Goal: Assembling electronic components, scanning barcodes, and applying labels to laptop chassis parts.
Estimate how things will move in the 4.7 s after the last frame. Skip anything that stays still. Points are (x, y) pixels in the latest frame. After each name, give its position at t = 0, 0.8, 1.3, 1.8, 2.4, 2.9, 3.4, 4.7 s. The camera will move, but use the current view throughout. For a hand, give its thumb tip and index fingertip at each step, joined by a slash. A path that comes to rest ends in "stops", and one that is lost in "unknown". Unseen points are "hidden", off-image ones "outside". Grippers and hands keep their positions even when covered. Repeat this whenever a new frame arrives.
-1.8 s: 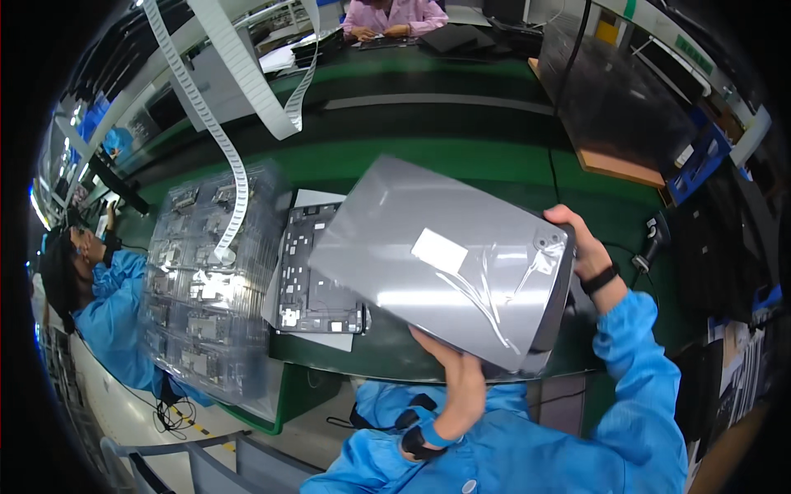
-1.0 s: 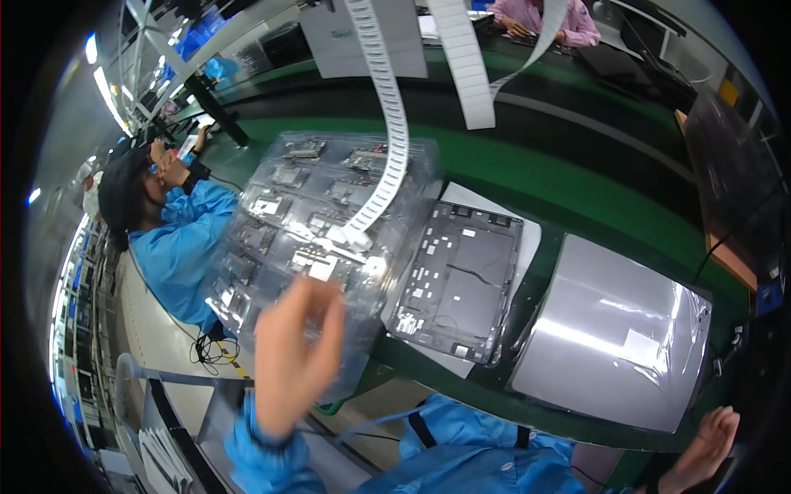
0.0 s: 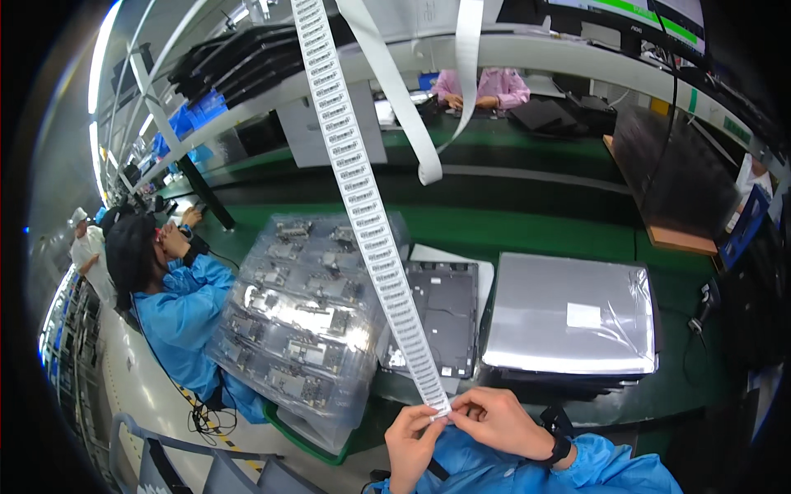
gray laptop chassis: (571, 315) (571, 315) (571, 315) (571, 315) (568, 320) (566, 306) (545, 289) (528, 216)
white barcode label strip: (361, 204) (430, 224) (438, 188) stops
black and blue barcode scanner: (706, 303) (706, 303) (706, 303) (706, 303) (681, 334) (662, 335) (718, 256) (616, 265)
small barcode label: hidden (564, 377) (594, 352) (575, 342) (576, 345) (571, 329) (565, 311) hidden
left hand: (441, 417)/(432, 406) (447, 408)/(443, 384) (436, 359)/(438, 348) (452, 363)/(449, 345) (486, 359)/(477, 346) (508, 347)/(494, 321) (548, 325)/(531, 291) (519, 335)/(504, 339)
right hand: (453, 414)/(455, 403) (575, 369)/(575, 368) (606, 334)/(604, 346) (701, 307)/(710, 325) (675, 377)/(677, 358) (660, 381)/(656, 346) (705, 268)/(709, 268) (646, 307)/(642, 288)

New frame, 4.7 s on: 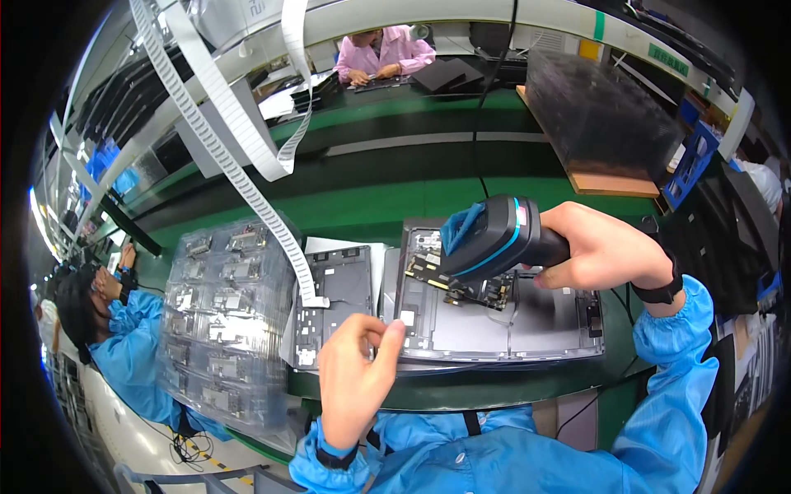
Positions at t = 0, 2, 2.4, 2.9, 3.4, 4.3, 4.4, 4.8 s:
gray laptop chassis: hidden (462, 302) (462, 302) (462, 302) (462, 302) (462, 302) (471, 300) (469, 280)
white barcode label strip: (222, 161) (246, 186) (244, 217) (310, 218) (218, 153) stops
black and blue barcode scanner: (494, 237) (601, 270) (574, 274) (574, 274) (574, 274) (603, 268) (624, 292) (587, 313)
small barcode label: hidden hidden hidden (361, 375) (502, 319) (497, 315) (502, 313) (502, 302)
left hand: (394, 331)/(381, 335) (313, 298)/(299, 292) (323, 327)/(314, 314) (353, 379)/(342, 366) (353, 366)/(347, 351) (394, 351)/(380, 343) (391, 342)/(380, 332) (411, 347)/(362, 303)
right hand: (545, 284)/(541, 259) (595, 295)/(599, 294) (569, 344)/(560, 337) (373, 375)/(371, 366) (510, 314)/(512, 321) (598, 306)/(596, 291) (610, 338)/(609, 312) (596, 361)/(585, 334)

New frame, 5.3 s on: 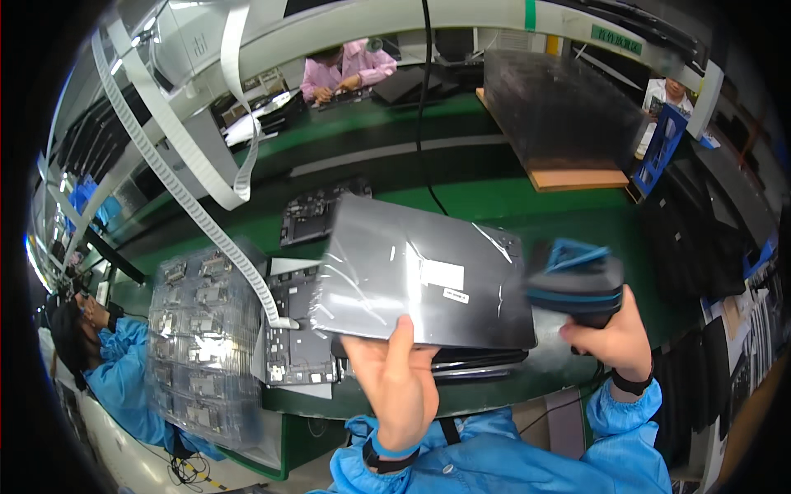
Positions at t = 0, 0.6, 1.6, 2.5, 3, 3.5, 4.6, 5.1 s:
gray laptop chassis: (423, 274) (453, 298) (435, 315) (435, 315) (348, 272) (401, 193) (347, 208) (347, 208)
white barcode label strip: (179, 191) (179, 191) (179, 191) (179, 191) (179, 191) (179, 191) (195, 187) (125, 273)
black and blue barcode scanner: (576, 282) (686, 251) (533, 250) (568, 275) (599, 267) (643, 286) (571, 286) (571, 286)
circuit board: hidden (340, 335) (363, 266) (411, 292) (343, 260) (394, 183) (343, 198) (343, 198)
left hand: (408, 321)/(354, 286) (486, 355)/(534, 323) (340, 310)/(325, 283) (336, 340)/(342, 320) (254, 293)/(251, 270) (357, 195)/(359, 191) (288, 306)/(279, 305) (288, 361)/(283, 353)
right hand: (563, 332)/(566, 297) (658, 286)/(661, 266) (530, 290)/(538, 270) (548, 305)/(552, 286) (571, 296)/(581, 276) (622, 306)/(631, 290) (399, 371)/(404, 366) (302, 367)/(296, 352)

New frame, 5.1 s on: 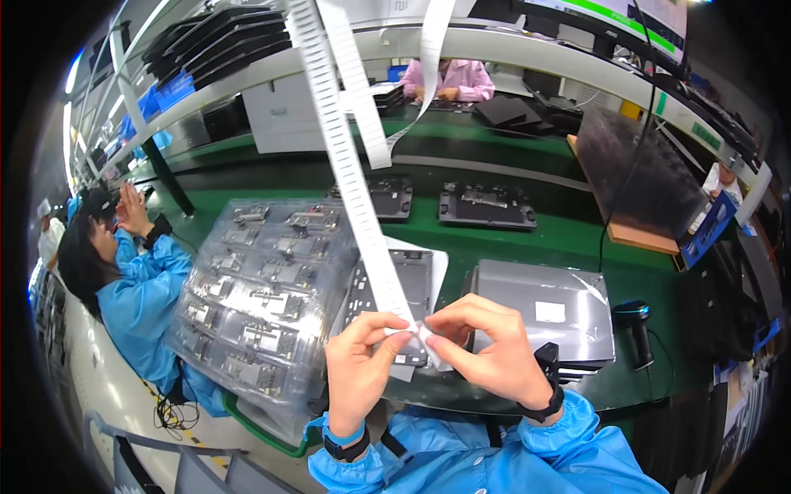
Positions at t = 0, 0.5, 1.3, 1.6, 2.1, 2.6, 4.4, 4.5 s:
gray laptop chassis: (541, 311) (541, 311) (541, 311) (541, 311) (541, 311) (540, 295) (581, 313) (580, 312)
white barcode label strip: (346, 167) (339, 183) (344, 161) stops
black and blue barcode scanner: (633, 324) (633, 324) (633, 324) (633, 317) (612, 338) (627, 317) (656, 272) (653, 280)
small barcode label: hidden (510, 328) (550, 328) (550, 328) (550, 328) (551, 305) hidden hidden
left hand: (405, 334)/(401, 326) (390, 352)/(381, 331) (466, 361)/(451, 375) (469, 359)/(458, 379) (477, 352)/(470, 371) (506, 317)/(473, 304) (589, 367)/(604, 336) (588, 367)/(602, 338)
right hand: (433, 341)/(432, 325) (522, 327)/(521, 331) (628, 309)/(641, 321) (626, 334)/(629, 336) (604, 371)/(602, 350) (605, 338)/(610, 322) (645, 299)/(653, 287) (643, 305)/(649, 293)

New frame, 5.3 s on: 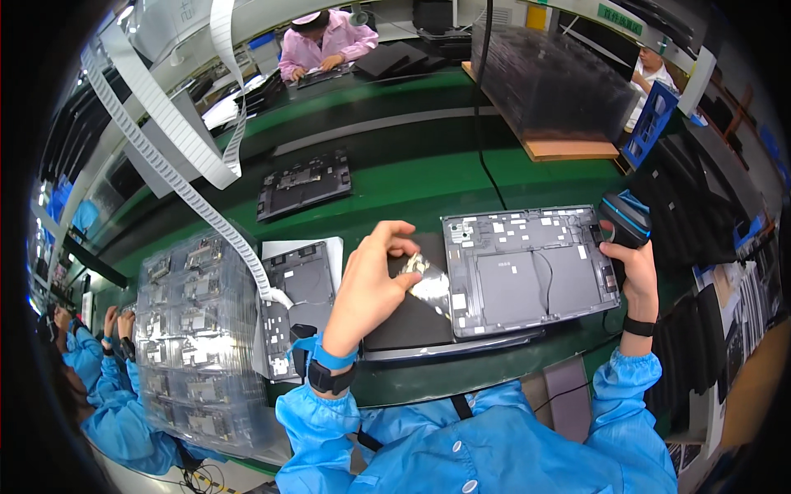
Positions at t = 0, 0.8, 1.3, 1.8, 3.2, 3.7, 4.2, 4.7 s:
gray laptop chassis: (529, 269) (529, 269) (529, 269) (529, 269) (529, 269) (339, 218) (363, 171) (363, 171)
white barcode label strip: (176, 183) (176, 183) (176, 183) (176, 183) (176, 183) (176, 183) (176, 183) (188, 197)
black and blue barcode scanner: (624, 220) (544, 275) (516, 321) (589, 259) (565, 290) (591, 262) (605, 281) (579, 262)
circuit board: (426, 282) (409, 281) (414, 278) (405, 335) (442, 324) (336, 243) (364, 177) (364, 177)
left hand: (415, 278)/(412, 235) (355, 256)/(344, 232) (368, 254)/(358, 229) (344, 366)/(349, 361) (382, 332)/(353, 312) (269, 246)/(266, 233) (333, 195)/(321, 194) (281, 300)/(278, 301)
right hand: (604, 247)/(608, 217) (537, 306)/(540, 283) (529, 349)/(527, 328) (575, 294)/(578, 281) (541, 316)/(563, 292) (570, 288)/(576, 276) (591, 297)/(601, 289) (601, 260)/(608, 259)

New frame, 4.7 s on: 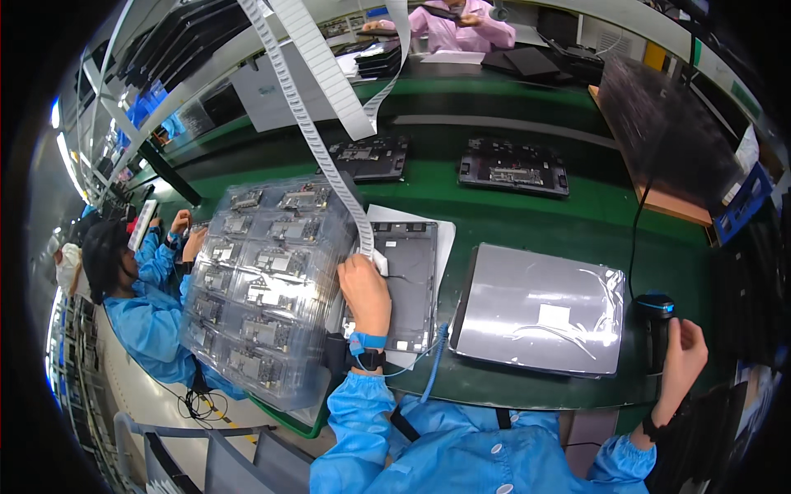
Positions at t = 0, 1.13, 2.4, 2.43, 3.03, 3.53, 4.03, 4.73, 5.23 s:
gray laptop chassis: (540, 309) (540, 309) (540, 309) (540, 309) (540, 309) (540, 309) (540, 309) (632, 268) (692, 352)
white barcode label strip: (311, 136) (378, 177) (329, 140) stops
black and blue barcode scanner: (655, 315) (655, 315) (655, 315) (655, 315) (665, 314) (609, 347) (627, 327) (654, 323) hidden
small barcode label: hidden (431, 349) (567, 335) (567, 334) (567, 334) (567, 334) (567, 334) hidden hidden
left hand: (371, 265)/(368, 265) (420, 343)/(411, 337) (469, 331)/(451, 322) (469, 331)/(451, 322) (550, 370)/(564, 334) (470, 346)/(448, 321) (482, 346)/(464, 310) (632, 342)/(633, 340) (673, 384)/(708, 367)
right hand: (676, 323)/(681, 324) (450, 355)/(454, 350) (588, 339)/(595, 348) (595, 340)/(602, 348) (652, 337)/(660, 334) (604, 376)/(609, 360) (610, 357)/(618, 335) (628, 345)/(635, 322) (665, 354)/(671, 331)

